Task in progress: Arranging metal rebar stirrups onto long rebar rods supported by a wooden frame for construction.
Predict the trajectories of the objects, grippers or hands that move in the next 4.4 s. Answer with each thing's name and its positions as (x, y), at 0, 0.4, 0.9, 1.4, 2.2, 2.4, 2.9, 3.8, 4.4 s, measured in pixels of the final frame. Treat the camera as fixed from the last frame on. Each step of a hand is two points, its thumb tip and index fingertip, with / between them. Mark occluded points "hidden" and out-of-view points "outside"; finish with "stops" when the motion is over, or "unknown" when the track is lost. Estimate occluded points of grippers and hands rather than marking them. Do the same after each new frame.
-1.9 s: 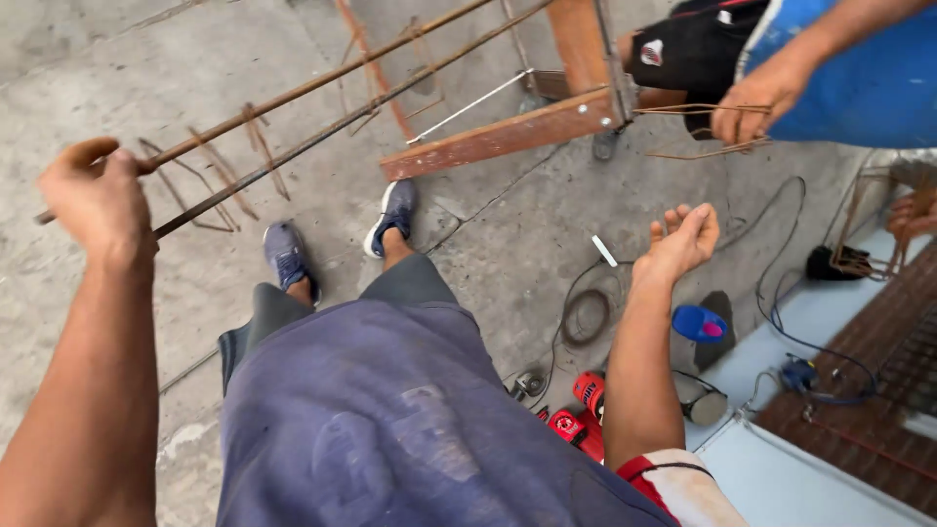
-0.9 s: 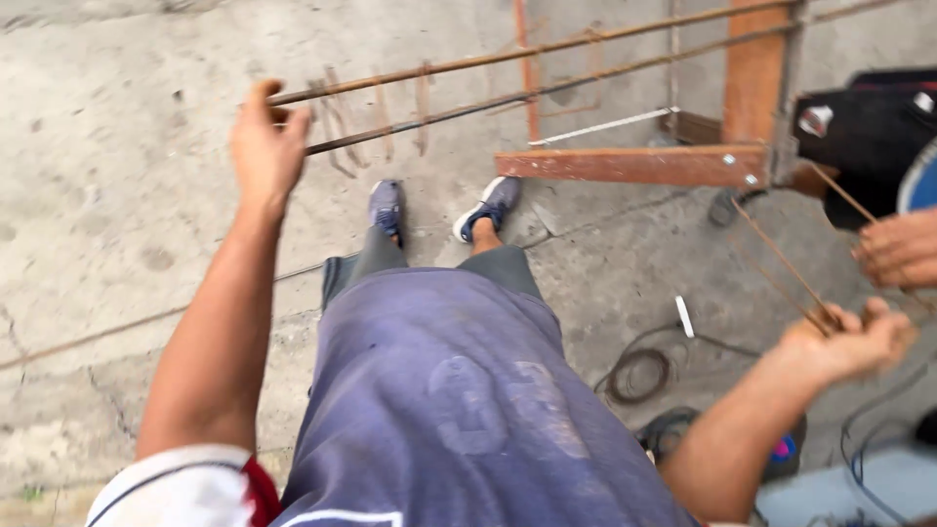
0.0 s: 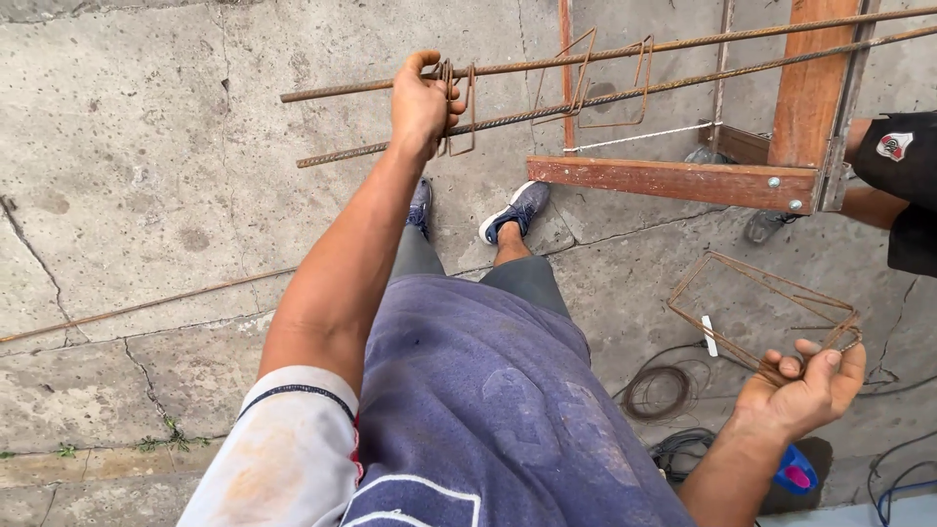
rusty rectangular rebar stirrup: (441, 105) (490, 90) (566, 76) hidden hidden hidden hidden hidden hidden
bunch of rusty rebar stirrups: (457, 105) (508, 96) (580, 78) (577, 77) (544, 90) stops
rusty rectangular rebar stirrup: (761, 315) (765, 315) (755, 323) (638, 258) (371, 230) (348, 227) (257, 228) (290, 144) (366, 118)
rusty rectangular rebar stirrup: (766, 318) (769, 318) (759, 326) (641, 261) (344, 247) (291, 278) (226, 329) (244, 355) (260, 341)
left hand: (435, 85)/(440, 58) (477, 84)/(485, 49) (550, 82)/(556, 34) (562, 100)/(561, 82) (301, 230)/(303, 210) (219, 269)/(221, 256) (189, 308)/(193, 298) (226, 337)/(231, 327) (237, 329)/(240, 319)
right hand: (831, 353)/(859, 347) (828, 351)/(855, 342) (817, 354)/(839, 346) (662, 287)/(668, 265) (409, 212)/(398, 200) (355, 213)/(342, 207) (310, 214)/(287, 220) (302, 127)/(309, 136) (407, 99)/(408, 113)

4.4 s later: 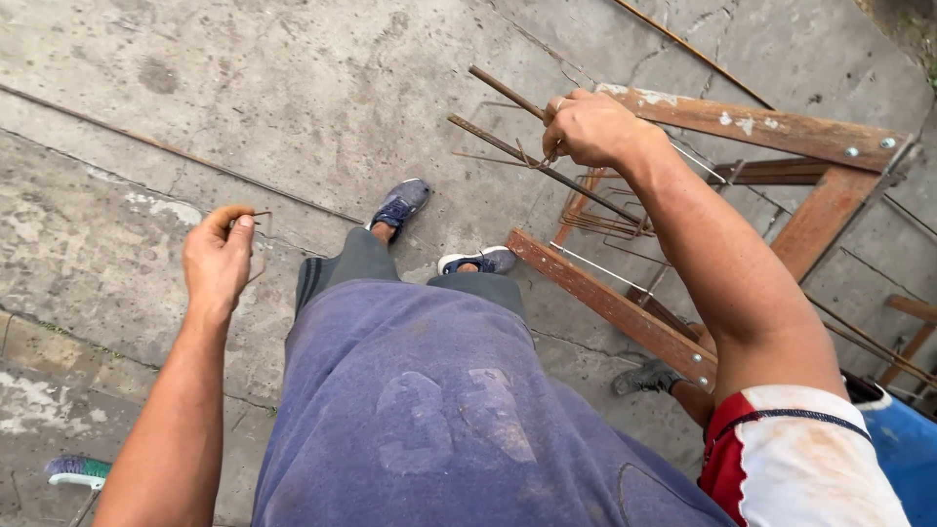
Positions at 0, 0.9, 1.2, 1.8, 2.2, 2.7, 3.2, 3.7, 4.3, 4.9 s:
rusty rectangular rebar stirrup: (509, 135) (596, 188) (610, 190) hidden hidden hidden hidden hidden hidden hidden
rusty rectangular rebar stirrup: (252, 246) (282, 218) (305, 198) (399, 120) (386, 110) (460, 96) (561, 158) (604, 191) (669, 231) (669, 231)
rusty rectangular rebar stirrup: hidden hidden hidden hidden hidden hidden hidden hidden (911, 473) (835, 481)
rusty rectangular rebar stirrup: hidden hidden hidden hidden hidden hidden hidden hidden (900, 465) (826, 447)
left hand: (247, 220)/(253, 212) (284, 196)/(288, 188) (315, 178)/(319, 164) (344, 178)/(349, 149) (380, 159)/(357, 139) (464, 91)/(467, 95) (566, 156)/(563, 159) (602, 181)/(598, 189) (778, 380)/(786, 345) (737, 430)/(761, 450)
right hand: (561, 149)/(549, 157) (653, 198)/(614, 193) (641, 191)/(630, 178) (449, 149)/(430, 149) (382, 166)/(374, 173) (495, 265)/(499, 241) (527, 366)/(535, 353) (647, 418)/(653, 414) outside (823, 511)/(885, 487)

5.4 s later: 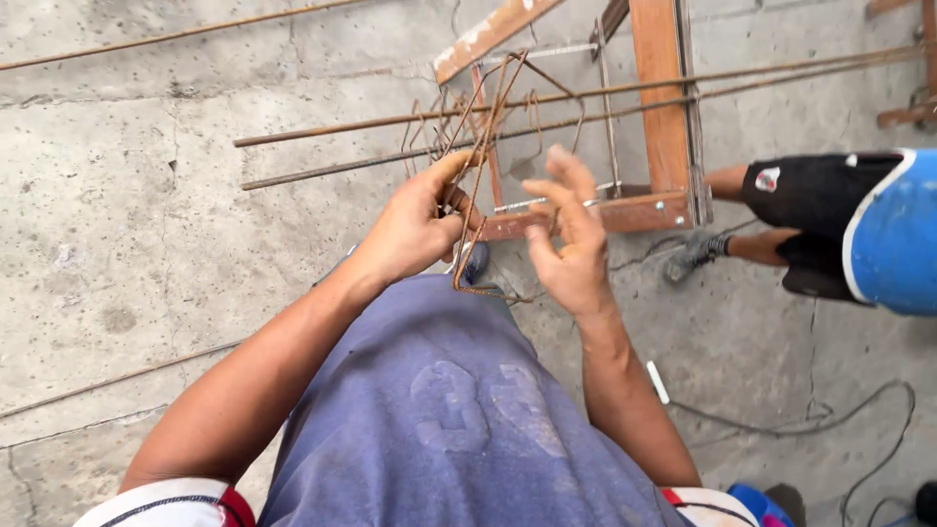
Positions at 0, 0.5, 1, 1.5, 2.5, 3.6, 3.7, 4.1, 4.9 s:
rusty rectangular rebar stirrup: (505, 183) (355, 161) (422, 260) (473, 260) (262, 262) (178, 229) (209, 199) (236, 173) (399, 151)
rusty rectangular rebar stirrup: (490, 154) (321, 143) (349, 205) (385, 250) (64, 251) (103, 285) (113, 286) (124, 304) (150, 188)
left hand: (450, 227)/(485, 160) (342, 214)/(383, 165) (356, 284)/(388, 240) (383, 333)/(419, 301) (153, 293)/(107, 278) (131, 288)/(114, 290) (147, 288)/(129, 289) (151, 309)/(136, 305) (175, 216)/(169, 208)
right hand: (533, 222)/(527, 185) (432, 253)/(415, 231) (512, 223)/(505, 207) (521, 236)/(519, 226) (349, 222)/(345, 211) (234, 193)/(231, 173) (244, 181)/(235, 162) (252, 160)/(247, 142) (403, 142)/(411, 124)

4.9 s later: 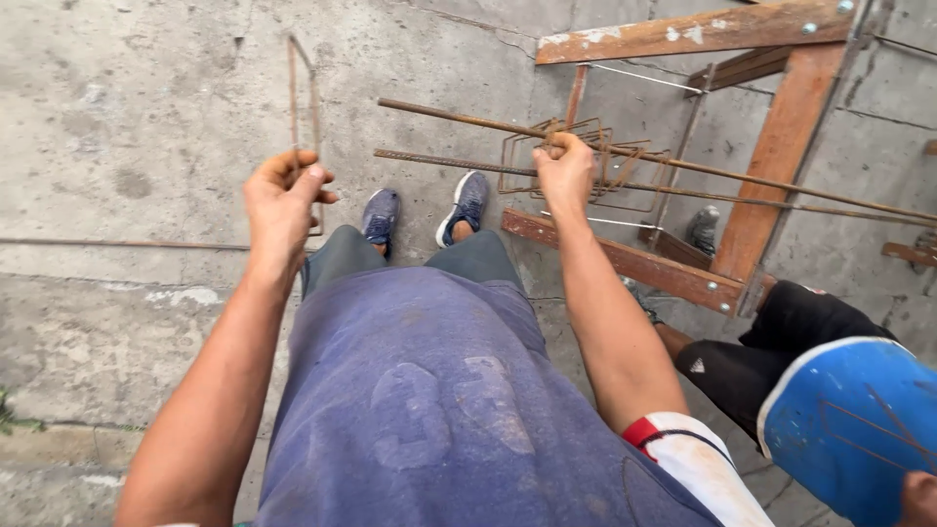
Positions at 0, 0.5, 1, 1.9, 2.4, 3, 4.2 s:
rusty rectangular rebar stirrup: (305, 132) (344, 140) (322, 131) (378, 132) (461, 144) (525, 159) hidden
left hand: (320, 169)/(313, 156) (322, 164)/(332, 153) (299, 172)/(312, 157) (314, 196)/(307, 182) (324, 213)/(323, 202) (352, 213)/(350, 203) (591, 337)/(588, 323)
right hand: (536, 155)/(550, 140) (466, 178)/(472, 153) (392, 194)/(393, 175) (412, 142)/(408, 135) (472, 153)/(473, 144) (531, 176)/(539, 164) (836, 486)/(848, 482)

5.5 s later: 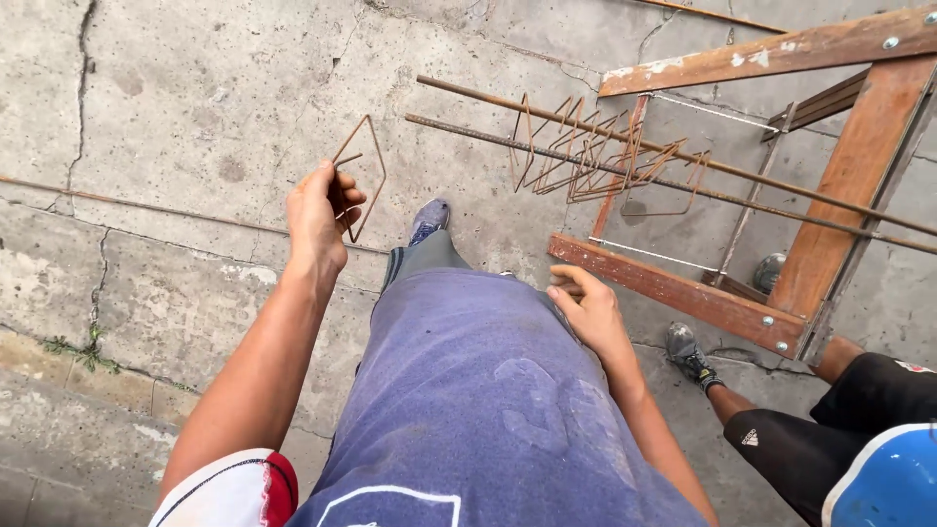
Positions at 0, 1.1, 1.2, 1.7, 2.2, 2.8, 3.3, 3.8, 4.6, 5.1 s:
rusty rectangular rebar stirrup: (354, 179) (436, 124) (468, 126) (503, 139) stops
rusty rectangular rebar stirrup: hidden hidden hidden hidden hidden (857, 514) (773, 463) (619, 331) (351, 105) (444, 121)
left hand: (326, 160)/(346, 178) (367, 189)/(370, 153) (381, 187)/(386, 161) (401, 202)/(408, 188) (428, 235)/(432, 223) (549, 316)/(551, 300) (620, 368)/(648, 334) (568, 353)/(575, 338) (299, 138)/(324, 138) (404, 186)/(415, 178)
right hand: (551, 292)/(552, 270) (445, 113)/(446, 113) (461, 113)/(460, 111) (511, 131)/(516, 129) (595, 304)/(598, 298) outside (858, 494)/(851, 475) (691, 315)/(675, 299) (558, 251)/(552, 249) (556, 256)/(559, 249)

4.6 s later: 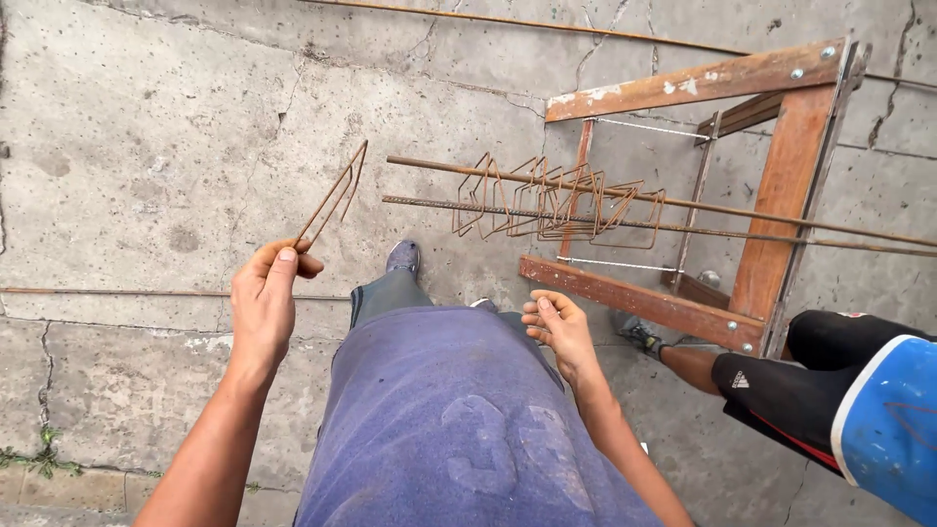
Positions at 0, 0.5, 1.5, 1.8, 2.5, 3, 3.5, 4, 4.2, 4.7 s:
rusty rectangular rebar stirrup: (331, 202) (412, 183) (453, 185) (463, 185) (466, 189) hidden hidden hidden hidden hidden
rusty rectangular rebar stirrup: hidden (765, 347) (765, 347) (765, 347) (811, 346) (542, 239) (364, 211) (324, 172) (354, 183) (394, 170)
left hand: (287, 249)/(310, 242) (383, 253)/(392, 243) (443, 205)/(446, 191) (479, 182)/(474, 148) (472, 198)/(475, 168) (497, 276)/(498, 241) (367, 209)/(358, 178) (343, 173)/(347, 156) (368, 171)/(370, 155) (398, 168)/(400, 153)
right hand: (541, 298)/(535, 294) (540, 304)/(541, 294) (652, 399)/(652, 397) (672, 397)/(691, 375) (667, 342)/(662, 321) (492, 293)/(478, 268) (406, 291)/(403, 257) (500, 327)/(498, 301) (511, 334)/(515, 307) (530, 348)/(528, 323)

